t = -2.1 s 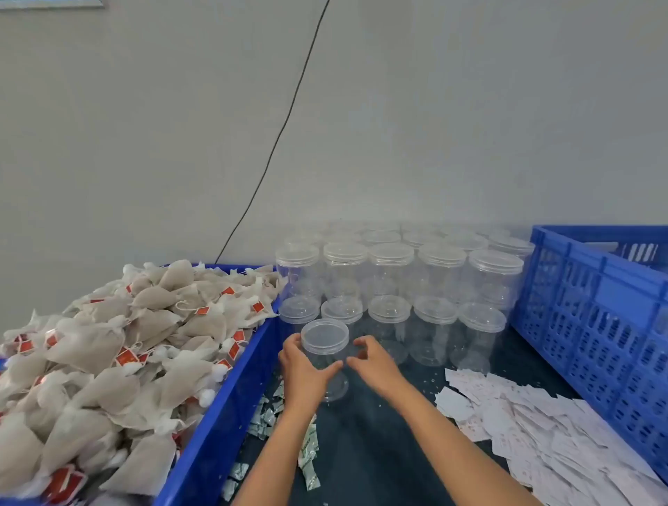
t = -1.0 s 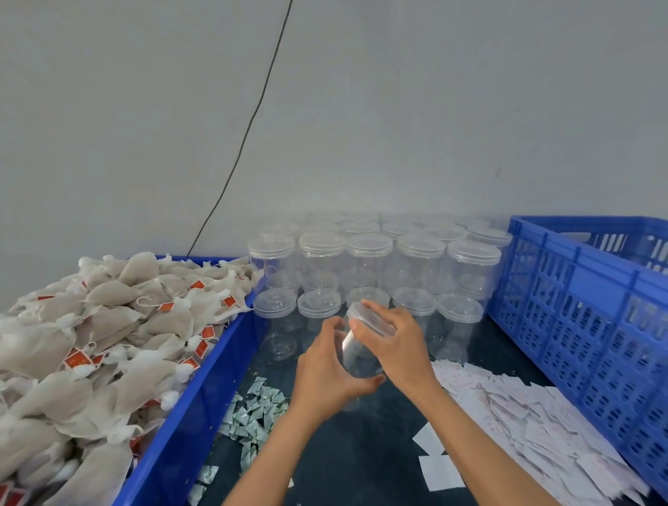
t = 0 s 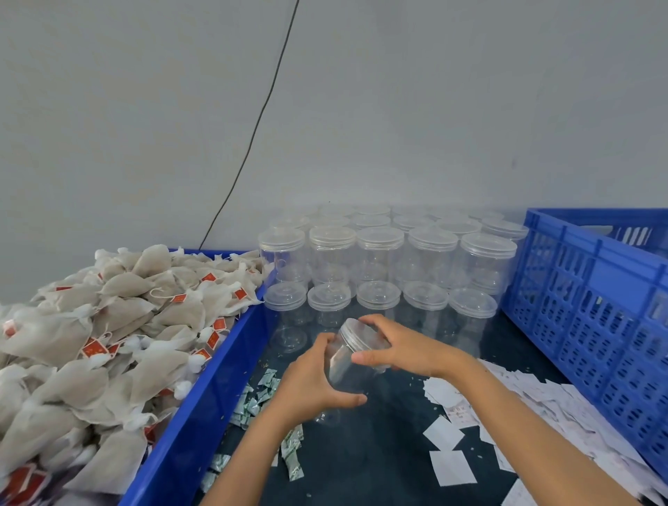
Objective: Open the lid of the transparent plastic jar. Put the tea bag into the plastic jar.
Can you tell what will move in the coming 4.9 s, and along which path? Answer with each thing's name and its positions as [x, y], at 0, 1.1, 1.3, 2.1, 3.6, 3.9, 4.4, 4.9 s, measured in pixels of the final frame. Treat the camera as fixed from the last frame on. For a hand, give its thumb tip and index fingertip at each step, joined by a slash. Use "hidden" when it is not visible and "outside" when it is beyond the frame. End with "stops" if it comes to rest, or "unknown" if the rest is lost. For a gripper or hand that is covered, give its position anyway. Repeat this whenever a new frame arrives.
clear round jar lid: [364, 338] [394, 370] [388, 379] hidden [386, 381] stops
bunch of white tea bags with red tags: hidden hidden hidden hidden [93, 227] [114, 245] [138, 252] [268, 257]
left hand: [370, 401]/[345, 341] [368, 388]/[337, 344] [368, 401]/[339, 349] [150, 284]/[151, 252] [103, 230]/[105, 223] [119, 228]/[119, 228] [105, 236]/[109, 241] [287, 253]/[286, 252]
right hand: [348, 354]/[352, 315] [377, 392]/[401, 355] [375, 402]/[402, 371] [242, 295]/[236, 290] [156, 283]/[171, 270] [103, 309]/[133, 254] [163, 237]/[172, 230] [263, 261]/[277, 242]

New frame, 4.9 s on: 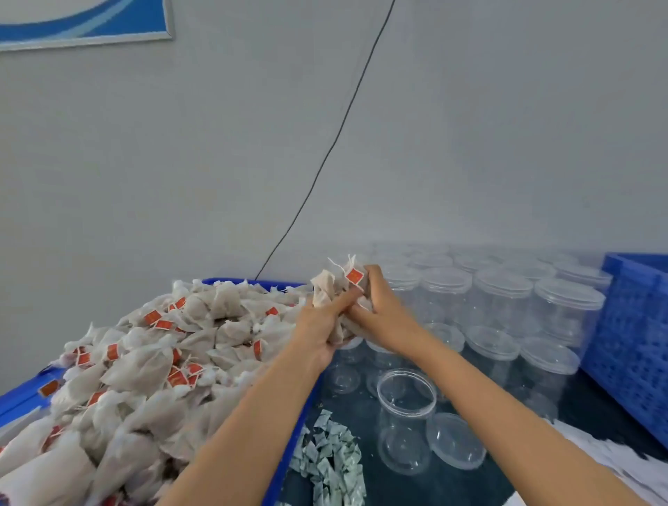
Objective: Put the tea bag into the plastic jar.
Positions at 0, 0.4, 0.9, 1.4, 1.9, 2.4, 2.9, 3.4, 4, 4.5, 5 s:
bunch of white tea bags with red tags: [340, 297] [392, 322] [368, 338] [376, 350] [365, 346] [368, 344] [381, 352] [368, 356] [365, 359] [363, 338] [404, 434]
left hand: [359, 294]/[356, 292] [391, 321]/[391, 316] [378, 336]/[376, 330] [391, 332]/[398, 336] [371, 326]/[379, 329] [381, 331]/[386, 330] [400, 348]/[403, 340] [386, 335]/[390, 338] [374, 348]/[383, 341] [361, 318]/[369, 322] [360, 332]/[370, 335]
right hand: [337, 301]/[350, 283] [406, 342]/[417, 305] [402, 347]/[405, 331] [387, 360]/[386, 336] [412, 364]/[403, 345] [407, 332]/[409, 333] [384, 354]/[384, 310] [394, 347]/[404, 344] [395, 369]/[394, 353] [376, 355]/[382, 340] [409, 386]/[400, 386]

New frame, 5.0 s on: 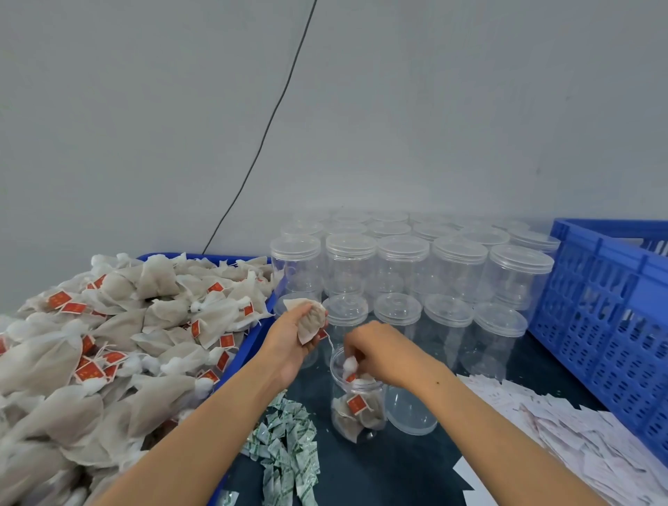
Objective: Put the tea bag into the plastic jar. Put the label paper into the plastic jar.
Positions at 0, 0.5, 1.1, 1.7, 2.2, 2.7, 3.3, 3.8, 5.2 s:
transparent plastic jar: [358, 396] [358, 396] [358, 396] [358, 396] [358, 396] [358, 396] [359, 383] [367, 389] [360, 379]
clear round jar lid: [410, 410] [410, 410] [410, 410] [410, 410] [410, 410] [410, 410] [410, 410] [410, 410] [395, 361]
bunch of white tea bags with red tags: [357, 409] [357, 409] [357, 409] [357, 409] [357, 409] [357, 409] [358, 393] [366, 401] [356, 392]
small green-white sachet: hidden hidden hidden hidden [327, 344] [347, 360] [368, 378] hidden hidden
white label paper: hidden hidden hidden hidden hidden [480, 392] [454, 368] [371, 377] [365, 366]
left hand: [312, 306]/[323, 308] [269, 264]/[266, 264] [179, 292]/[169, 267] [301, 432]/[280, 408] [330, 333]/[326, 335] [364, 366]/[357, 361] [390, 431]/[350, 363] [396, 427]/[356, 357] [383, 416]/[346, 354]
right hand: [363, 358]/[353, 359] [359, 336]/[337, 347] [356, 347]/[328, 356] [421, 343]/[396, 348] [465, 353]/[440, 351] [474, 403]/[463, 394] [460, 355]/[461, 367] [364, 360]/[360, 361] [381, 390]/[394, 311]

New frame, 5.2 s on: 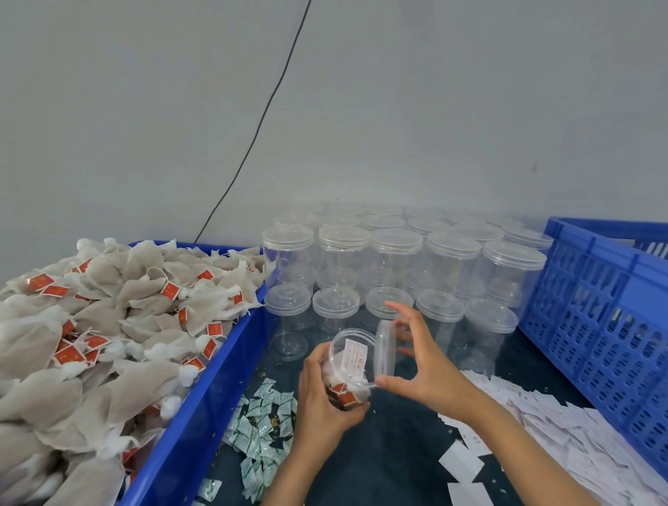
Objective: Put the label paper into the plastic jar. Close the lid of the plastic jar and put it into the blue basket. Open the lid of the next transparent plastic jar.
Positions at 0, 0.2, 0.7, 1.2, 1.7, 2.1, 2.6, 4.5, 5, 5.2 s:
transparent plastic jar: [349, 370] [353, 378] [343, 352] [355, 358] [363, 336] [379, 344] [441, 300] hidden hidden hidden
clear round jar lid: [384, 353] [364, 358] [386, 332] [386, 341] [406, 314] [410, 311] [477, 264] hidden hidden hidden
bunch of white tea bags with red tags: [344, 384] [348, 386] [339, 357] [351, 363] [361, 338] [375, 348] [436, 303] hidden hidden hidden
left hand: [371, 408]/[335, 346] [378, 410]/[347, 343] [346, 362]/[336, 340] [335, 338]/[358, 347] [363, 317]/[374, 317] [356, 327]/[379, 330] [426, 282]/[439, 281] [573, 218]/[571, 221] [504, 207]/[509, 207] [470, 242]/[476, 236]
right hand: [369, 382]/[385, 303] [346, 380]/[347, 322] [363, 325]/[373, 280] [370, 339]/[355, 296] [402, 299]/[384, 281] [402, 305]/[387, 275] [475, 240]/[493, 221] [603, 259]/[594, 260] [555, 219]/[542, 214] [505, 265]/[520, 233]

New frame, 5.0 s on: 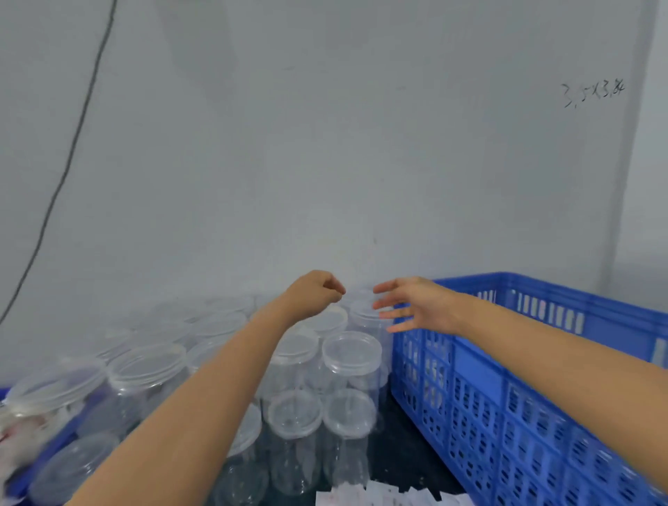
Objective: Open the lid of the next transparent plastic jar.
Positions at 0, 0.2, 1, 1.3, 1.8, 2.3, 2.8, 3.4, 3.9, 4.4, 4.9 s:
transparent plastic jar: [351, 376] [351, 376] outside outside outside outside outside outside outside outside outside
clear round jar lid: [352, 351] [352, 351] outside outside outside outside outside outside outside outside outside
left hand: [335, 294]/[342, 291] [305, 339]/[314, 328] outside outside outside outside outside outside outside outside outside
right hand: [379, 302]/[371, 295] [334, 367]/[355, 318] outside/[223, 437] outside/[217, 462] outside/[188, 488] outside outside outside/[220, 474] outside/[202, 503] outside outside

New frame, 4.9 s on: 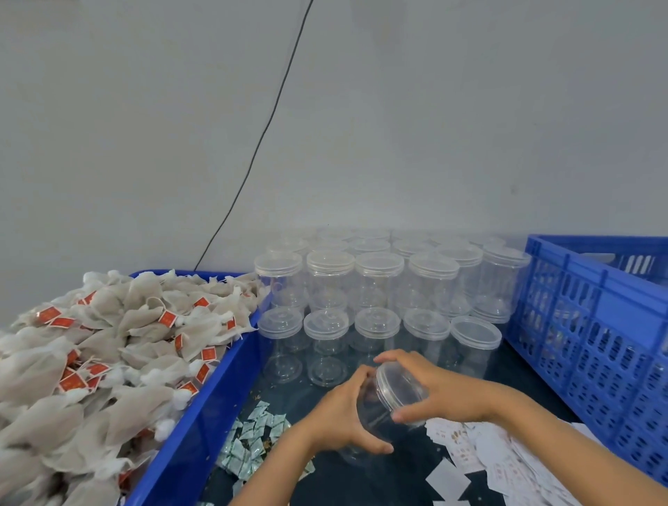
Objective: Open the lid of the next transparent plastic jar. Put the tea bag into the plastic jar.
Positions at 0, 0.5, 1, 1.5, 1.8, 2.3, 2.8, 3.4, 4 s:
transparent plastic jar: [383, 408] [384, 407] [382, 411] [348, 410] [342, 410] [343, 402] stops
clear round jar lid: [402, 390] [402, 388] [401, 398] [412, 411] [394, 428] [396, 437] hidden hidden hidden
bunch of white tea bags with red tags: hidden hidden hidden hidden hidden hidden hidden [195, 308] [175, 302]
left hand: [394, 446]/[386, 381] [394, 447]/[387, 382] [390, 446]/[388, 375] [369, 440]/[345, 380] [360, 443]/[341, 385] [320, 420]/[305, 382] [138, 307]/[138, 309] [168, 314]/[175, 274] [169, 308]/[163, 275]
right hand: [387, 417]/[371, 355] [378, 405]/[377, 349] [419, 398]/[362, 370] [391, 437]/[411, 395] [383, 454]/[406, 425] [379, 359]/[352, 337] [237, 352]/[215, 340] [180, 304]/[179, 294] [159, 297]/[168, 297]

